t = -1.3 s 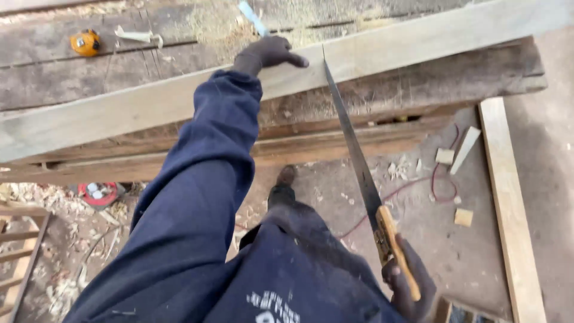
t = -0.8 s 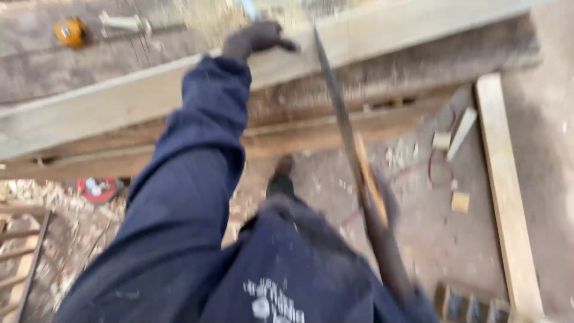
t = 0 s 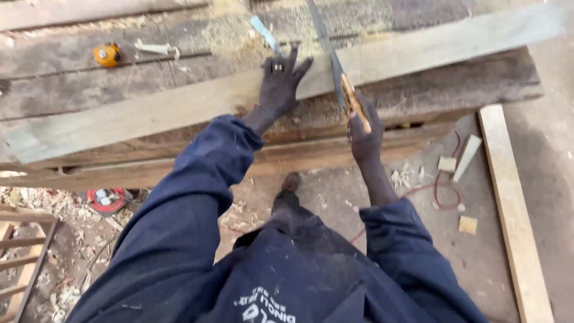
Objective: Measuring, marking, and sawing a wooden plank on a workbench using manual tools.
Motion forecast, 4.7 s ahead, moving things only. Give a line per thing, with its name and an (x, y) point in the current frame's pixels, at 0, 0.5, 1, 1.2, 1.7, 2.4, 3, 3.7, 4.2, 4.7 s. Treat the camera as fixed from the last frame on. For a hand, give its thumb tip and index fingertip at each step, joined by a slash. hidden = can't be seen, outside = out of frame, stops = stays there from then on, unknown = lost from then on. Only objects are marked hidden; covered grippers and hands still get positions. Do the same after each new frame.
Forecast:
hand saw with wooden handle: (334, 61) (332, 79) (337, 81) (336, 78) (334, 62) (326, 64) (328, 72) (334, 94) (306, 97) (290, 53)
long pale wooden plank: (303, 77) (308, 100) (304, 93) (303, 94) (302, 69) (296, 68) (296, 92) (300, 126) (281, 118) (268, 73)
left hand: (295, 100)/(313, 60) (301, 123)/(310, 72) (277, 129)/(265, 77) (269, 127)/(254, 80) (262, 108)/(250, 59) (252, 101)/(245, 54) (259, 127)/(252, 84) (273, 164)/(263, 119) (246, 158)/(238, 115) (227, 106)/(221, 62)
right hand: (356, 115)/(356, 95) (364, 130)/(363, 111) (359, 135)/(359, 114) (355, 130)/(360, 108) (345, 117)/(349, 95) (327, 115)/(336, 91) (348, 144)/(356, 126) (367, 173)/(376, 150) (324, 168)/(334, 142) (295, 125)/(304, 99)

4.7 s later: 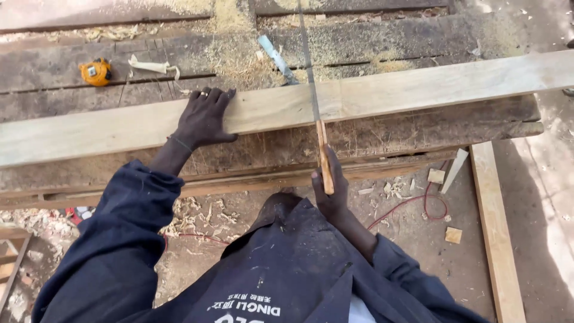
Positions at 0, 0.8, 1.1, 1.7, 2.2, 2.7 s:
hand saw with wooden handle: (314, 97) (326, 137) (323, 129) (323, 129) (323, 129) (335, 122)
long pale wooden plank: (283, 106) (294, 143) (292, 146) (288, 141) (288, 115) (299, 128)
left hand: (239, 139)/(233, 92) (256, 180)/(243, 132) (240, 190)/(222, 136) (219, 171)/(208, 120) (224, 153)/(215, 106) (243, 154)/(232, 106)
right hand: (316, 171)/(328, 145) (349, 209)/(359, 178) (390, 123)/(383, 108) (365, 104)/(369, 106) (377, 95)/(377, 94) (354, 194)/(360, 163)

